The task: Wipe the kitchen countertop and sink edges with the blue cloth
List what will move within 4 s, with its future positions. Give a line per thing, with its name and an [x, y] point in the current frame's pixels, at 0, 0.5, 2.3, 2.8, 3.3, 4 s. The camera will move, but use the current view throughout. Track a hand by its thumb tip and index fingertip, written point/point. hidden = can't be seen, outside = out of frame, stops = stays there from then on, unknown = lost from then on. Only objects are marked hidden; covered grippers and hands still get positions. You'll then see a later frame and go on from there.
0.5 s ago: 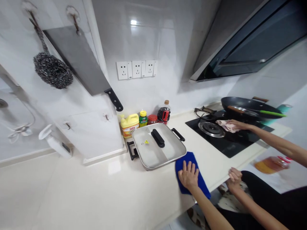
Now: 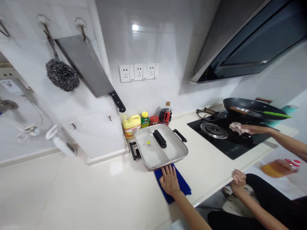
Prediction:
blue cloth: [172, 182] [173, 194] outside outside outside outside
right hand: [163, 178]/[162, 166] [165, 195]/[164, 180] outside outside outside outside

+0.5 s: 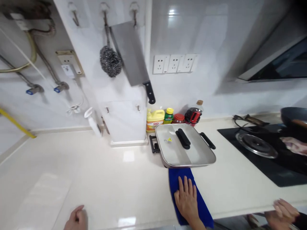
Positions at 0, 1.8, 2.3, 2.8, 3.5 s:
blue cloth: [188, 195] outside [61, 214] [28, 218] outside
left hand: [79, 211]/[81, 208] outside unknown
right hand: [178, 193]/[180, 179] outside [54, 224]/[50, 210] outside/[13, 218] outside

